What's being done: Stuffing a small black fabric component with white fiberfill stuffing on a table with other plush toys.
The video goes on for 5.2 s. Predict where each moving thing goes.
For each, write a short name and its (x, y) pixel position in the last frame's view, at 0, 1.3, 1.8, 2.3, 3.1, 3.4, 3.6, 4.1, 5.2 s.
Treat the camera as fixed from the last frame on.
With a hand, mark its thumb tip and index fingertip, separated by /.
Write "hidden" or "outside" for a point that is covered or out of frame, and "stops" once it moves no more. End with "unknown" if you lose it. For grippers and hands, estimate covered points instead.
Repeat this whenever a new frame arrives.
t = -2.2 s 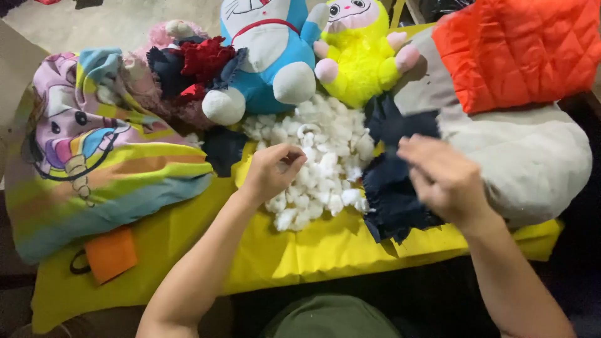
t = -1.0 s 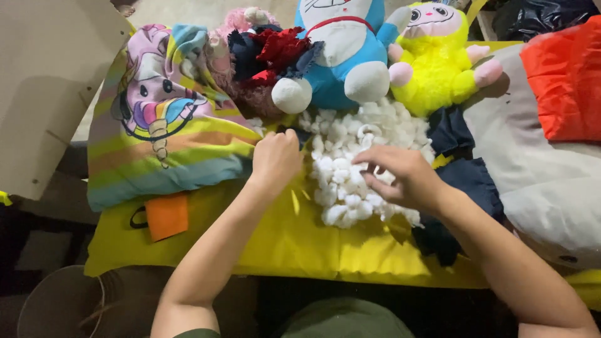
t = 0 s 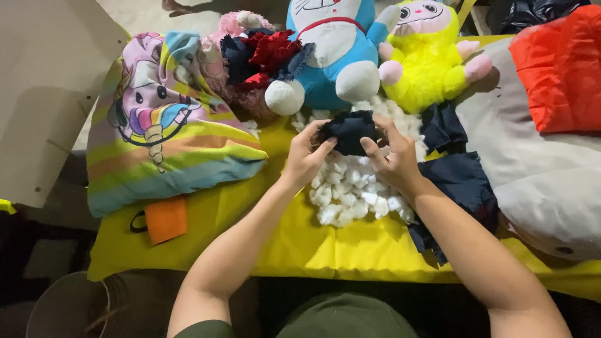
small black fabric pouch: (350, 132) (345, 142) (346, 142) (339, 139) (341, 145) (343, 150) stops
left hand: (334, 138)/(335, 122) (347, 147)/(349, 123) (348, 149)/(349, 127) (342, 142)/(342, 120) (342, 147)/(346, 129) (344, 148)/(349, 132) stops
right hand: (364, 137)/(367, 124) (361, 141)/(359, 137) (364, 140)/(363, 136) (397, 126)/(395, 123) (361, 139)/(352, 137) (358, 142)/(355, 139) (355, 147)/(360, 144) (359, 143)/(360, 144) (374, 133)/(363, 123)

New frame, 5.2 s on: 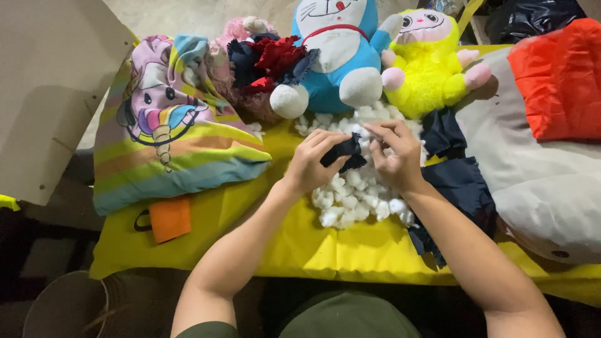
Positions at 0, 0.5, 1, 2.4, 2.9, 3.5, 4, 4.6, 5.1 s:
small black fabric pouch: (345, 152) (345, 153) (346, 153) (347, 154) (347, 154) (345, 150) (345, 153) (342, 147) (331, 141)
white fiberfill tuft: hidden hidden hidden hidden hidden hidden (366, 140) (378, 134) (367, 138)
left hand: (346, 154)/(350, 136) (346, 155)/(351, 138) (346, 154)/(351, 137) (349, 156)/(353, 139) (349, 157)/(353, 140) (354, 158)/(351, 130) (356, 164)/(355, 132) (346, 151)/(344, 128) (328, 135)/(327, 119)
right hand: (376, 136)/(365, 126) (369, 136)/(371, 131) (373, 134)/(376, 140) (362, 150)/(357, 148) (363, 153)/(357, 150) (359, 151)/(359, 149) (358, 153)/(359, 153) (387, 130)/(386, 128) (379, 142)/(380, 141)

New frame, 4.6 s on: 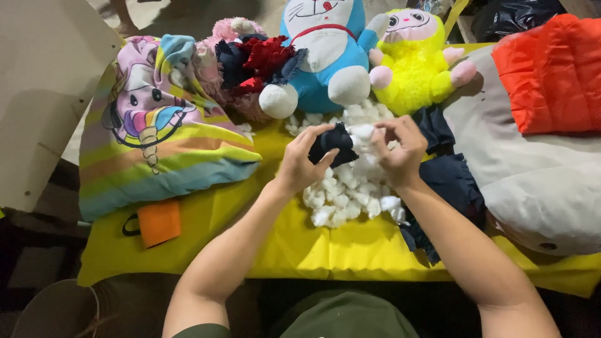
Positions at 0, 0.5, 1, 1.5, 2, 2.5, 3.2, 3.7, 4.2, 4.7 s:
small black fabric pouch: (332, 146) (322, 140) (331, 147) (339, 140) (337, 143) (345, 139) stops
left hand: (336, 149)/(334, 127) (318, 134)/(316, 118) (323, 139)/(330, 131) (327, 137)/(327, 131) (324, 134)/(322, 134) (337, 144)/(325, 142) (338, 151)/(325, 147) (340, 155)/(330, 153) (340, 155)/(338, 144) (345, 157)/(339, 144)
right hand: (376, 128)/(375, 126) (369, 140)/(370, 139) (338, 161)/(344, 136) (350, 146)/(350, 130) (351, 139)/(348, 133) (342, 149)/(353, 123) (345, 144)/(358, 119) (345, 149)/(354, 125) (344, 150)/(348, 132) (343, 148)/(346, 132)

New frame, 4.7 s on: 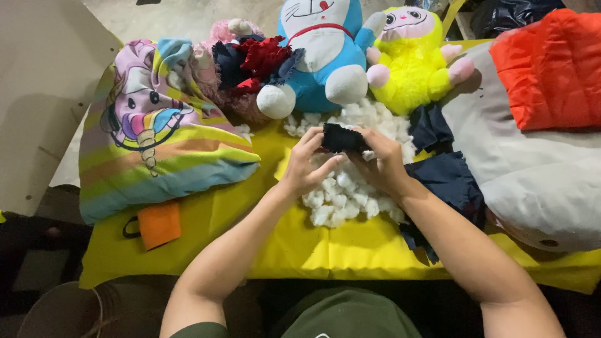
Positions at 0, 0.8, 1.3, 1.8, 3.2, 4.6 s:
small black fabric pouch: (344, 140) (340, 143) (336, 147) (341, 145) (357, 136) (349, 155)
left hand: (343, 157)/(338, 144) (341, 151)/(335, 142) (339, 156)/(333, 148) (334, 150)/(334, 147) (336, 142)/(335, 144) (322, 143)/(327, 138)
right hand: (342, 148)/(344, 131) (342, 145)/(341, 138) (340, 150)/(339, 141) (345, 144)/(343, 138) (361, 136)/(358, 127) (339, 161)/(349, 148)

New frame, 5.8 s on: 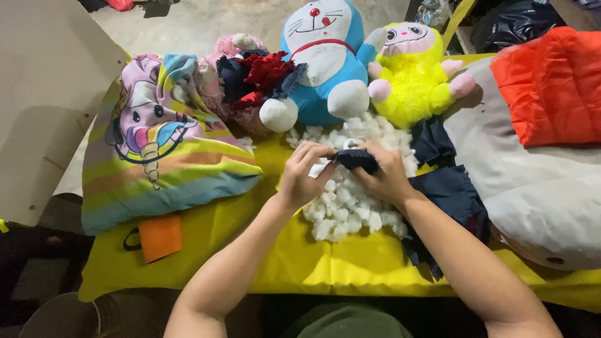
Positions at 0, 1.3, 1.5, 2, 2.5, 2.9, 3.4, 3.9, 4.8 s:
left hand: (335, 161)/(335, 154) (344, 168)/(334, 160) (343, 168)/(333, 162) (336, 172)/(334, 165) (336, 175)/(336, 166) (335, 172)/(331, 162) (322, 151)/(327, 147) (320, 148)/(328, 146) (333, 161)/(335, 164)
right hand: (346, 165)/(350, 152) (357, 156)/(357, 155) (359, 160)/(355, 154) (364, 160)/(358, 152) (360, 160)/(356, 153) (360, 160)/(357, 153) (372, 157)/(370, 152) (365, 158)/(361, 151) (344, 159)/(347, 147)

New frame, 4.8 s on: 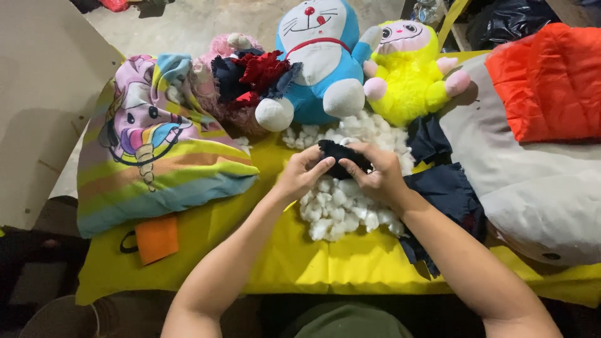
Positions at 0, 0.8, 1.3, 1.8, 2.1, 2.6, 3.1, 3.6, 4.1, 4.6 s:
left hand: (330, 160)/(331, 163) (337, 165)/(333, 158) (329, 156)/(319, 163) (337, 167)/(336, 161) (335, 162)/(324, 164) (320, 153)/(313, 163) (329, 156)/(332, 144) (315, 142)/(321, 148) (316, 154)/(328, 147) (333, 158)/(332, 152)
right hand: (341, 158)/(343, 146) (339, 171)/(340, 158) (342, 163)/(344, 152) (345, 169)/(346, 156) (350, 162)/(348, 150) (356, 161)/(355, 152) (361, 154)/(358, 149) (363, 153)/(361, 149) (362, 148)/(359, 146) (356, 148)/(355, 146)

